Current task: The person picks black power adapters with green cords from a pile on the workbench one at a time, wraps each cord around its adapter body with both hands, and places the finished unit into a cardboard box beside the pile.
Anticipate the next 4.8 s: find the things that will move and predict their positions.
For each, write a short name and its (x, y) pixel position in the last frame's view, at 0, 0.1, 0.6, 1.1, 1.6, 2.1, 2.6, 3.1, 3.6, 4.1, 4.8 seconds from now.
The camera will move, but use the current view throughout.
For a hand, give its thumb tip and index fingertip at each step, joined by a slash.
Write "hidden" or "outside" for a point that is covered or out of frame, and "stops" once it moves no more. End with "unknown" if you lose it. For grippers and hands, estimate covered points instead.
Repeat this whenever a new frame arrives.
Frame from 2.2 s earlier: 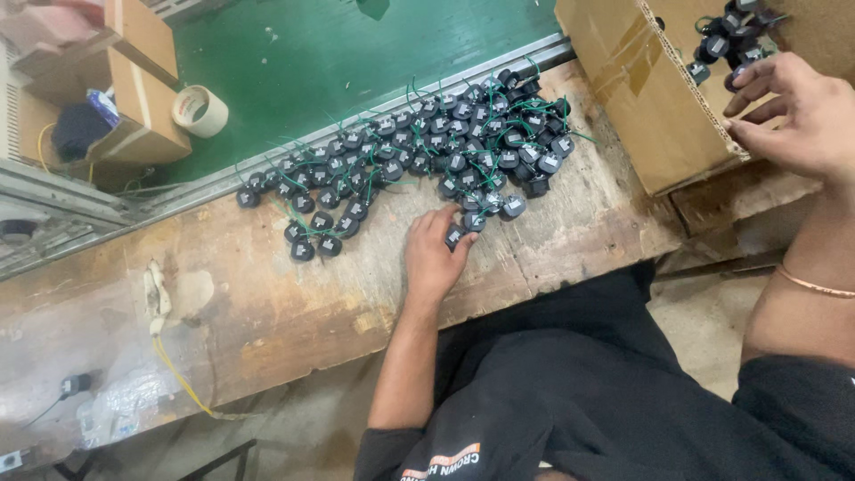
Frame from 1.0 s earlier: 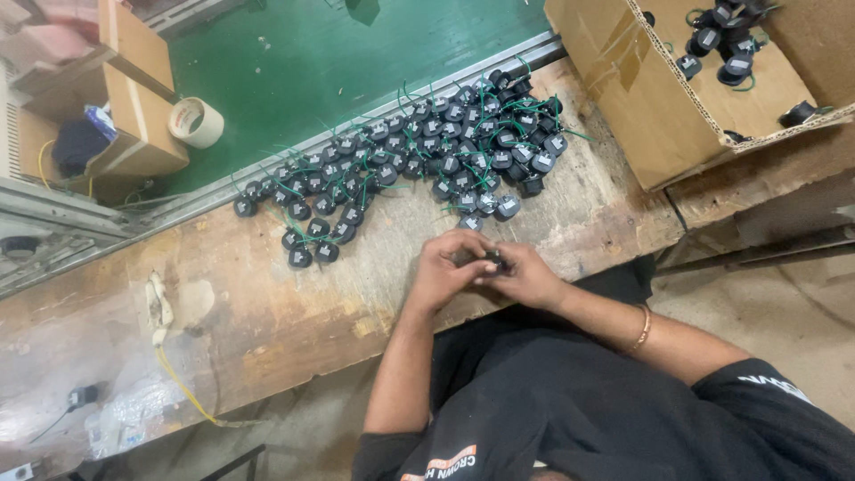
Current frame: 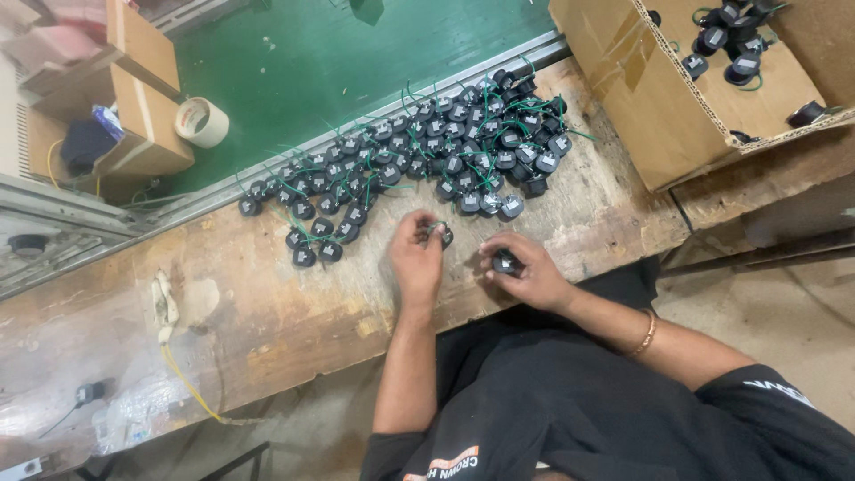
black adapter with green cord: (442, 235) (447, 235) (471, 237) (478, 265) (486, 258) (486, 267) (493, 273) (506, 246) hidden hidden hidden
black adapter with green cord: (469, 203) (469, 203) (469, 203) (469, 203) (469, 203) (469, 203) (470, 210) (463, 245) (498, 257) (516, 256) (508, 276)
black adapter with green cord: (448, 190) (448, 190) (448, 190) (448, 190) (448, 190) (448, 190) (447, 192) (443, 213) (443, 213) (443, 213) (486, 276)
left hand: (444, 230)/(432, 215) (446, 228)/(439, 214) (465, 240)/(462, 233) (477, 248)/(475, 240) (480, 256)/(482, 247) (481, 259)/(484, 245) (467, 228)/(460, 204) (452, 236)/(420, 207) (486, 261)/(482, 251) (447, 222)/(436, 208) (482, 255)/(488, 245)
right hand: (490, 274)/(484, 250) (493, 272)/(488, 243) (486, 279)/(483, 231) (481, 281)/(477, 241) (486, 274)/(480, 244) (485, 283)/(483, 254) (488, 284)/(472, 260) (491, 272)/(489, 236) (487, 279)/(487, 252) (490, 276)/(499, 257) (481, 291)/(481, 255)

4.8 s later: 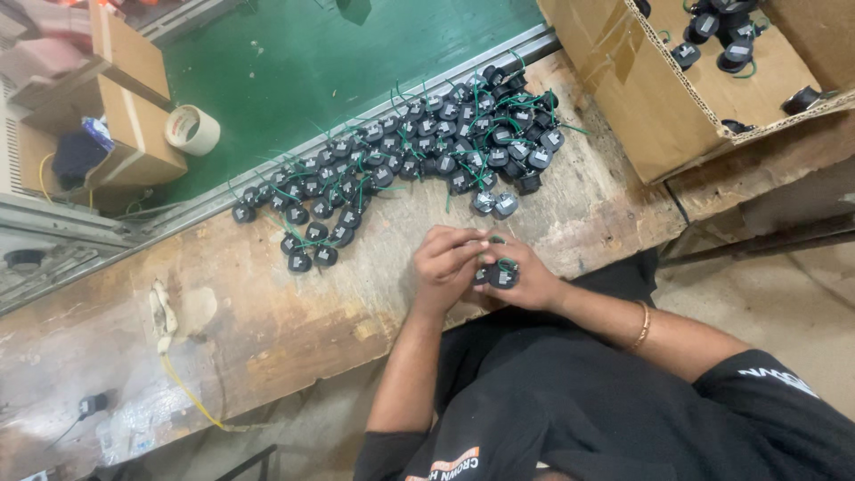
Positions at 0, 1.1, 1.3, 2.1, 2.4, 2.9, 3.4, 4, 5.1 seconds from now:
black adapter with green cord: (504, 274) (508, 273) (520, 262) hidden hidden hidden hidden hidden hidden
black adapter with green cord: (481, 275) (483, 271) (493, 255) hidden hidden hidden hidden hidden hidden
black adapter with green cord: (460, 182) (460, 182) (460, 182) (460, 182) (460, 182) (459, 189) (453, 200) (462, 235) (498, 272)
left hand: (476, 254)/(481, 244) (481, 263)/(474, 256) (476, 259)/(471, 247) (460, 233)/(450, 217) (463, 231)/(445, 201) (482, 230)/(466, 193) (458, 223)/(457, 206) (462, 231)/(457, 216) (498, 258)/(489, 244)
right hand: (477, 290)/(476, 254) (482, 283)/(484, 254) (489, 278)/(489, 247) (689, 92)/(714, 71) (586, 202)/(594, 195) (481, 300)/(471, 287) (484, 296)/(472, 285) (493, 274)/(488, 226) (493, 285)/(488, 233)

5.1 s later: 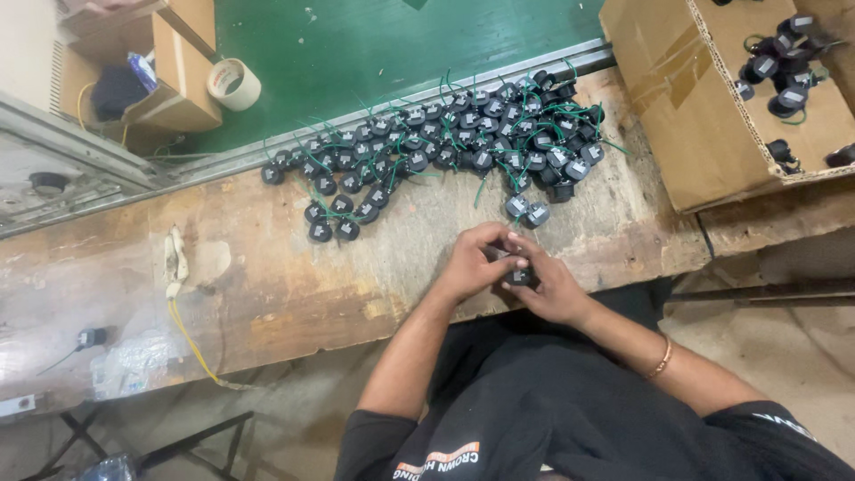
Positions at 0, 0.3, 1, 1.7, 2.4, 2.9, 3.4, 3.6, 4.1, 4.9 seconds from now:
black adapter with green cord: (517, 207) (520, 210) (529, 260) (524, 287) (533, 266) (533, 268) (544, 257) (549, 249) hidden hidden
black adapter with green cord: (537, 214) (537, 214) (537, 214) (517, 203) (519, 261) (516, 265) (533, 252) (535, 245) (563, 252) (559, 253)
black adapter with green cord: hidden hidden (485, 160) (485, 160) (485, 160) (485, 160) (485, 160) (485, 160) (486, 164) (521, 234)
left hand: (519, 261)/(513, 245) (503, 230)/(522, 215) (509, 250)/(521, 240) (519, 238)/(521, 211) (511, 250)/(520, 242) (518, 252)/(506, 245) (534, 244)/(524, 233) (529, 221)/(521, 209) (479, 166)/(491, 154) (520, 206)/(525, 198)
right hand: (509, 286)/(513, 234) (518, 278)/(509, 256) (510, 273)/(513, 253) (510, 295)/(502, 274) (506, 281)/(511, 253) (511, 281)/(515, 254) (515, 270)/(525, 242) (519, 265)/(530, 238) (527, 264)/(548, 252) (529, 261)/(537, 214)

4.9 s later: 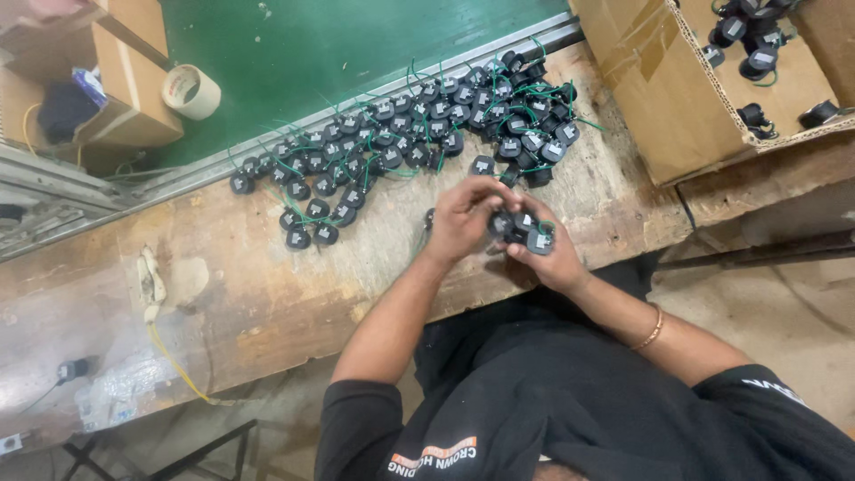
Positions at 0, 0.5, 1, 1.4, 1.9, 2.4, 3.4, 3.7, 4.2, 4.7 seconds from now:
black adapter with green cord: (540, 240) (551, 237) (544, 241) (544, 234) (553, 230) (557, 226) (573, 242) (846, 118) hidden hidden
black adapter with green cord: (501, 223) (516, 231) (515, 237) (528, 217) (537, 213) (543, 207) (536, 228) hidden hidden hidden
black adapter with green cord: (417, 156) (417, 156) (417, 156) (425, 160) (436, 166) (447, 171) (562, 217) outside hidden hidden
pile of black adapters: (421, 136) (421, 136) (421, 136) (421, 136) (421, 136) (421, 136) (421, 136) (417, 139) (420, 138) (443, 137)
left hand: (497, 195)/(502, 187) (507, 219)/(508, 209) (514, 229)/(499, 215) (440, 161)/(424, 140) (463, 176)/(460, 163) (438, 166)/(441, 153) (508, 225)/(500, 208) (241, 172)/(215, 174) (291, 155)/(264, 154) (358, 159)/(337, 150)
right hand: (512, 250)/(516, 201) (522, 243)/(522, 221) (510, 252)/(519, 225) (526, 245)/(517, 206) (537, 234)/(526, 205) (542, 229)/(530, 199) (534, 244)/(555, 205) (810, 86)/(840, 63) (648, 169)/(671, 163) (457, 301)/(435, 286)

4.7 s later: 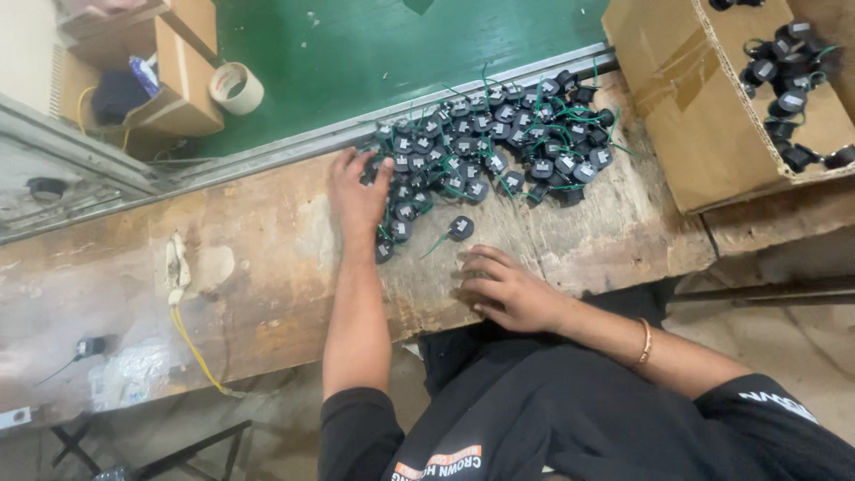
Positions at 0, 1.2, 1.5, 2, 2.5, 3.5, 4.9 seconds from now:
black adapter with green cord: hidden (405, 227) (382, 216) (450, 259) (535, 266) (523, 277) (538, 272)
black adapter with green cord: hidden (461, 233) (461, 233) (461, 233) (461, 233) (414, 219) (551, 262)
pile of black adapters: (474, 150) (506, 163) stops
left hand: (391, 164)/(371, 153) (415, 256)/(417, 226) (392, 227)/(388, 212) (469, 241)/(469, 229) (529, 269)/(531, 252) (394, 220)/(409, 201) (532, 259)/(520, 247)
right hand: (479, 309)/(460, 291) (502, 293)/(496, 285) (510, 291)/(506, 284) (519, 298)/(513, 242) (521, 280)/(518, 269) (509, 287)/(502, 269) (510, 283)/(523, 250)

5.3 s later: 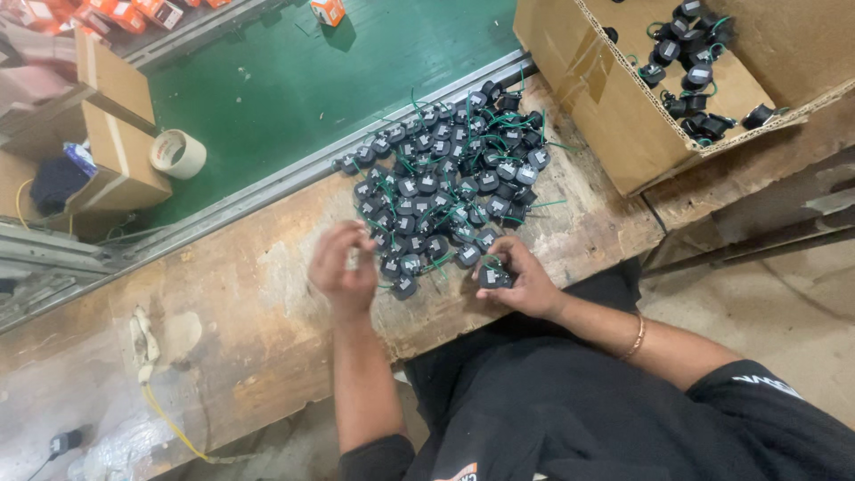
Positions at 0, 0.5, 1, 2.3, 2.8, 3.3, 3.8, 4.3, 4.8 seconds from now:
black adapter with green cord: (391, 266) (391, 266) (380, 262) (486, 291) (493, 297) (500, 292) (502, 280) (499, 287) (505, 282)
black adapter with green cord: hidden hidden hidden (378, 241) (378, 241) (378, 242) (361, 245) (472, 286) (479, 277)
left hand: (372, 222)/(367, 227) (374, 270)/(381, 245) (378, 253)/(374, 241) (481, 287)/(483, 283) (310, 234)/(288, 214) (371, 230)/(364, 217) (377, 238)/(368, 229) (454, 272)/(468, 263) (469, 285)/(467, 273)
right hand: (482, 293)/(489, 255) (485, 293)/(477, 288) (489, 284)/(479, 270) (468, 308)/(474, 292) (471, 321)/(471, 298) (474, 318)/(469, 291) (478, 300)/(462, 255) (475, 308)/(467, 278) (477, 300)/(475, 274)

